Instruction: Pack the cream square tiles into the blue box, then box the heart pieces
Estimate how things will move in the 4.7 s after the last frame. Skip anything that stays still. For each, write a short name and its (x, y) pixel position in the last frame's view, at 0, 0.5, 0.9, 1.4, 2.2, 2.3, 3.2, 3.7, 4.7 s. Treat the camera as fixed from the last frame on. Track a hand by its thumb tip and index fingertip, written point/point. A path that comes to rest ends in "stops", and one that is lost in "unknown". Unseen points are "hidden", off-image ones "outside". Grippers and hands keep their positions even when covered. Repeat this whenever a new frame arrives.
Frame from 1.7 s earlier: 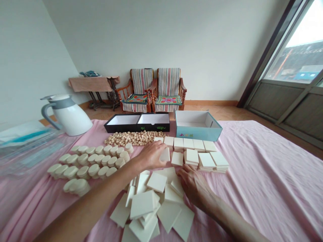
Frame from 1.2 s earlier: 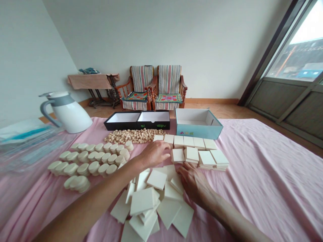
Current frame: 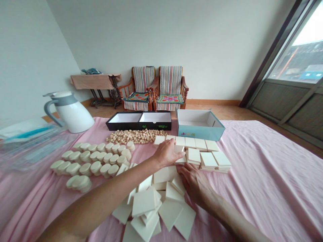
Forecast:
cream square tile: (179, 150) (178, 156) (178, 156) (178, 156) hidden hidden hidden hidden hidden
cream square tile: (161, 175) (161, 175) (159, 178) (162, 179) (178, 154) (178, 154) (178, 154) hidden hidden
cream square tile: (179, 184) (179, 184) (179, 184) (179, 184) (179, 184) (179, 184) (181, 181) (161, 159) (160, 159)
left hand: (184, 154)/(177, 147) (165, 177)/(165, 164) (158, 166)/(160, 166) (154, 185)/(169, 177) (173, 162)/(176, 148) (172, 163)/(175, 152) (147, 157)/(150, 154) (140, 159)/(144, 156) (141, 161)/(146, 159)
right hand: (183, 174)/(179, 179) (183, 174)/(179, 179) (183, 174)/(179, 179) (184, 175)/(179, 178) (184, 175)/(179, 178) (186, 174)/(179, 178) (181, 189)/(177, 174) (162, 162)/(160, 153) (173, 165)/(172, 165)

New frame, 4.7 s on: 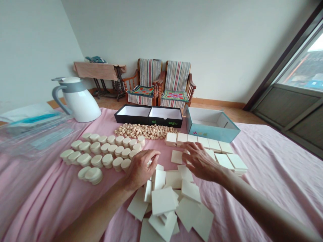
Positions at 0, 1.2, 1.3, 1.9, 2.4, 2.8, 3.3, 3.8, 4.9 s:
cream square tile: (185, 173) (183, 173) (183, 172) (176, 156) stops
left hand: (157, 157)/(161, 155) (157, 156)/(161, 156) (157, 156)/(161, 156) (157, 157)/(160, 156) (150, 151)/(153, 148) (151, 152)/(155, 149) (152, 152)/(155, 150) (154, 154)/(158, 151) (168, 158)/(177, 156)
right hand: (187, 163)/(186, 163) (191, 181)/(183, 172) (192, 181)/(184, 172) (180, 162)/(177, 152) (177, 167)/(171, 159) (166, 180)/(161, 175) (183, 144)/(178, 146) (186, 169)/(182, 172) (194, 177)/(186, 173)

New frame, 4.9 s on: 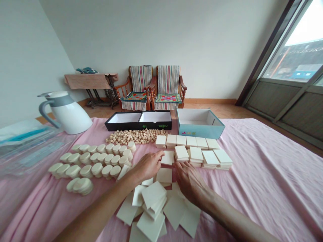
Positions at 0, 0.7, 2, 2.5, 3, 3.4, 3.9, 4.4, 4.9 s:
cream square tile: hidden (188, 186) (162, 154) (162, 154) (162, 154) (162, 154) hidden hidden hidden
cream square tile: (165, 175) (165, 175) (165, 175) (162, 171) (161, 176) (166, 164) (164, 154) stops
left hand: (158, 161)/(166, 158) (164, 162)/(167, 158) (140, 158)/(143, 155) stops
right hand: (182, 176)/(175, 173) (201, 196)/(178, 176) (169, 172)/(166, 164) (176, 164)/(170, 167) (169, 186)/(157, 174) (170, 173)/(163, 163) (164, 144)/(161, 137) (157, 146)/(157, 135) (156, 147)/(152, 145)

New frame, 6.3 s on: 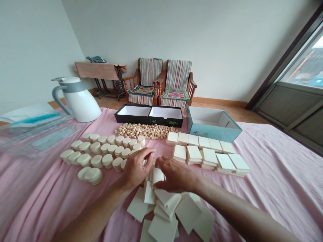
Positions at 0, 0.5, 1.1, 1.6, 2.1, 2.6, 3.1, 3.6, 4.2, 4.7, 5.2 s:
cream square tile: (158, 176) (158, 179) (178, 147) (179, 151) stops
cream square tile: (165, 196) (165, 196) (165, 196) (168, 185) (169, 185) (161, 152) (164, 152) stops
left hand: (152, 155)/(156, 152) (152, 155)/(156, 152) (152, 155)/(156, 152) (152, 155)/(155, 152) (150, 153)/(153, 150) (144, 150)/(148, 147) stops
right hand: (155, 188)/(156, 169) (157, 193)/(155, 173) (177, 153)/(176, 142) (164, 199)/(169, 179) (173, 195)/(168, 183) (165, 159)/(158, 145) (169, 152)/(163, 140) (175, 141)/(172, 131) (167, 141)/(165, 141) (161, 185)/(152, 163) (162, 185)/(150, 167)

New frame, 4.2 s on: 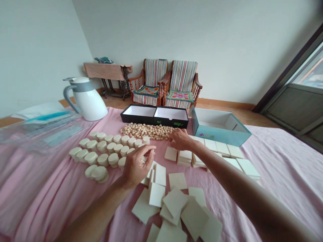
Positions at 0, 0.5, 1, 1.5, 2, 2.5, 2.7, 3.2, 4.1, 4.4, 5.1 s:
cream square tile: (160, 175) (160, 175) (161, 176) (169, 149) (171, 151) (171, 151) (171, 151) (171, 151) hidden hidden hidden
cream square tile: hidden hidden hidden (157, 179) (157, 179) (157, 179) (157, 179) (157, 180) (172, 151) stops
left hand: (152, 152)/(156, 149) (152, 151)/(155, 148) (152, 151)/(155, 148) (151, 151)/(154, 148) (150, 151)/(154, 147) (151, 151)/(154, 148) (150, 151)/(154, 147) (150, 150)/(154, 148) (150, 151)/(154, 148) (153, 152)/(157, 148) (170, 158)/(174, 143)
right hand: (172, 142)/(170, 142) (167, 187)/(157, 164) (167, 188)/(155, 168) (172, 155)/(168, 142) (156, 170)/(152, 162) (156, 175)/(153, 165) (156, 188)/(154, 167) (160, 191)/(159, 172) (176, 140)/(173, 141) (190, 153)/(185, 154) (193, 173)/(187, 176)

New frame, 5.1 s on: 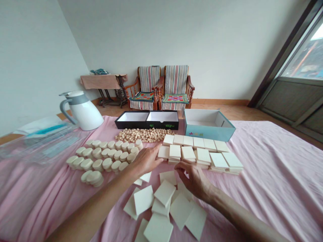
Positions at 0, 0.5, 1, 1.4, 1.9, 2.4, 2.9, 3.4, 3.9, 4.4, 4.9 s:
cream square tile: (168, 177) (168, 177) (169, 179) (160, 169) (163, 152) (163, 151) hidden hidden hidden hidden hidden
cream square tile: (165, 192) (165, 192) (165, 192) (165, 192) (165, 192) (163, 183) (162, 147) (163, 149) stops
left hand: (161, 158)/(164, 144) (160, 157)/(164, 145) (166, 181)/(178, 184) (152, 174)/(166, 165) (163, 166)/(164, 159) (161, 195)/(167, 177) (160, 154)/(167, 143) (163, 156)/(170, 143) (163, 157)/(169, 141) (161, 157)/(168, 140) (162, 159)/(166, 138)
right hand: (180, 170)/(175, 173) (181, 170)/(175, 172) (179, 171)/(172, 172) (185, 173)/(180, 175) (189, 173)/(183, 174) (188, 174)/(185, 179) (186, 174)/(185, 179) stops

